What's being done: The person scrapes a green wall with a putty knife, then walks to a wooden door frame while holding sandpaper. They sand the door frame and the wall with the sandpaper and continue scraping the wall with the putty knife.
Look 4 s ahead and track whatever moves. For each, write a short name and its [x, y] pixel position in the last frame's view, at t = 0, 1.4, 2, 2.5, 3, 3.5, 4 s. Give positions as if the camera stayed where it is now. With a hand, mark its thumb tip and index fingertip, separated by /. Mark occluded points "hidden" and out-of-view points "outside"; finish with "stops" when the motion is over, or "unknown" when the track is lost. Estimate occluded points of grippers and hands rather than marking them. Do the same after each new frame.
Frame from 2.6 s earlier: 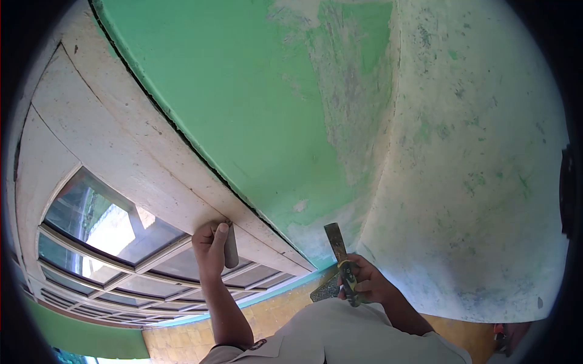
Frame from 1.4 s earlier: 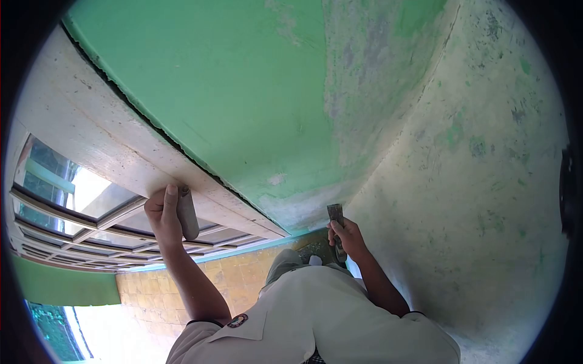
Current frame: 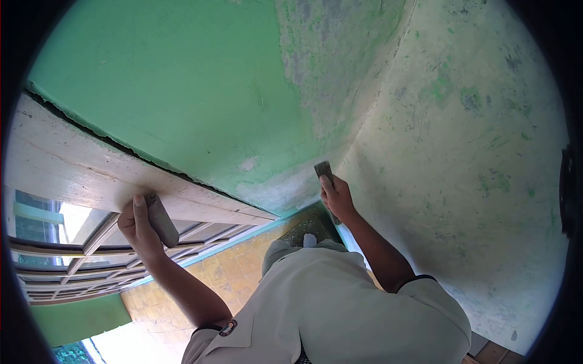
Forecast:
putty knife with green and black handle: [329, 188] [336, 197] [334, 180] [336, 188] [335, 198] [332, 196] [327, 173]
right hand: [322, 177]/[325, 191] [329, 180]/[331, 194] [327, 168]/[328, 184] [330, 183]/[332, 197] [329, 190]/[331, 204] [325, 185]/[328, 198] [318, 166]/[323, 179]

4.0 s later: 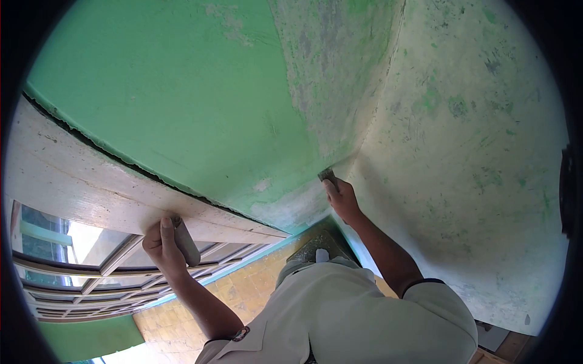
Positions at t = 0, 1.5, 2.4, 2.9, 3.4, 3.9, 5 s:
putty knife with green and black handle: [334, 188] [337, 207] [312, 228] [303, 235] [301, 227] [289, 224] [278, 257]
folded gray-brown sandpaper: [186, 242] [187, 241] [186, 244] [184, 245] [185, 246] [183, 247] [248, 250]
left hand: [163, 216]/[173, 236] [161, 216]/[174, 232] [166, 217]/[173, 238] [170, 218]/[175, 241] [173, 220]/[176, 241] [172, 219]/[174, 242] [253, 239]/[259, 253]
right hand: [326, 182]/[331, 194] [329, 202]/[333, 213] [303, 226]/[311, 234] [296, 235]/[303, 241] [294, 216]/[297, 227] [280, 208]/[285, 223] [284, 280]/[277, 249]

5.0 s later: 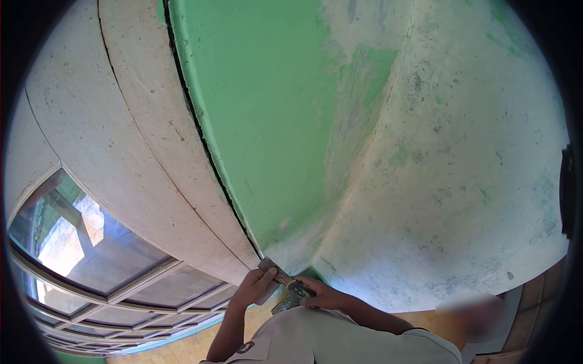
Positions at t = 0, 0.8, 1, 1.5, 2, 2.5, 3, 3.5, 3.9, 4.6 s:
putty knife with green and black handle: [293, 284] [326, 262] [361, 236] [406, 183] [402, 124] [407, 146] [415, 149] [420, 131] [394, 168] [417, 134]
folded gray-brown sandpaper: [268, 279] [292, 282] [285, 284] [246, 288] [227, 294] [228, 293] [230, 292] [232, 297] stops
left hand: [274, 269]/[276, 283] [295, 269]/[298, 279] [289, 270]/[292, 276] [240, 271]/[246, 278] [216, 278]/[224, 285] [220, 276]/[226, 282] [224, 275]/[230, 283] [223, 281]/[231, 287] stops
right hand: [301, 302]/[292, 277] [345, 262]/[345, 256] [370, 241]/[376, 235] [386, 250]/[409, 225] [383, 162]/[403, 162] [402, 211]/[413, 197] [405, 209]/[418, 196] [420, 174]/[429, 169] [370, 226]/[398, 216] [395, 169]/[419, 172]

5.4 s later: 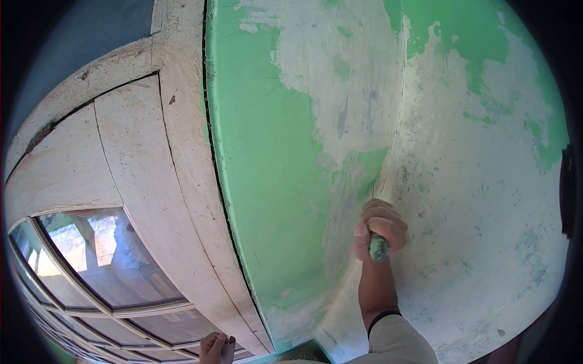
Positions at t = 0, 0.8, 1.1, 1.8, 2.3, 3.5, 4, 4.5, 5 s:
putty knife with green and black handle: [376, 227] [372, 226] [376, 227] [379, 248] [380, 232] [378, 238] [374, 257] [381, 247] [391, 232]
folded gray-brown sandpaper: [229, 349] [230, 350] [231, 351] [235, 352] [239, 354] [245, 357] [243, 356] [242, 351] [246, 347]
left hand: [224, 336]/[229, 342] [225, 336]/[230, 342] [226, 337]/[231, 343] [233, 338]/[236, 345] [234, 342]/[239, 347] [241, 344]/[245, 346] [237, 340]/[241, 345] [234, 338]/[237, 342] [242, 341]/[242, 338]
right hand: [364, 239]/[379, 237] [361, 259]/[374, 251] [365, 251]/[381, 252] [367, 268]/[383, 269] [362, 256]/[383, 257] [353, 270]/[371, 273] [352, 304]/[369, 301] [358, 287]/[372, 286] [365, 262]/[381, 266]

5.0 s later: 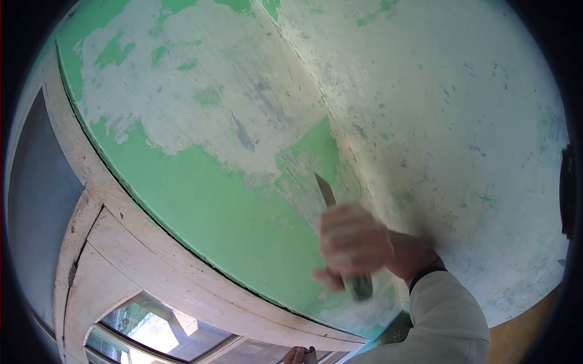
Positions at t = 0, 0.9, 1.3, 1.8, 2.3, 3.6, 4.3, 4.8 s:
putty knife with green and black handle: [336, 223] [333, 234] [322, 350] [377, 294] [399, 200] [157, 31] [165, 18] [115, 39]
folded gray-brown sandpaper: [311, 356] [310, 363] [289, 358] [257, 347] [248, 351] [241, 351] stops
left hand: [305, 352]/[304, 349] outside/[314, 356] outside/[331, 355] [240, 337]/[249, 342] [236, 338]/[244, 345] [227, 332]/[239, 343] stops
right hand: [313, 270]/[339, 266] [306, 265]/[329, 263] [318, 358]/[316, 350] [418, 297]/[409, 284] [441, 255]/[455, 203] [174, 26]/[161, 18] [168, 11]/outside [120, 39]/[121, 22]

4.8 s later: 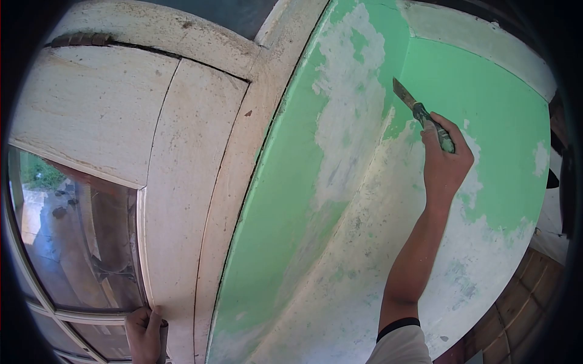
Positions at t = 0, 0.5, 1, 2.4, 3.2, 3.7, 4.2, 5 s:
putty knife with green and black handle: [422, 114] [404, 107] [420, 108] [408, 107] [415, 101] [401, 86] [416, 83] [417, 88]
right hand: [428, 129]/[432, 121] [412, 116]/[415, 109] [426, 119]/[428, 111] [414, 119]/[416, 111] [426, 113]/[428, 105] [411, 92]/[412, 85] [426, 91]/[428, 84] [431, 94]/[431, 88]

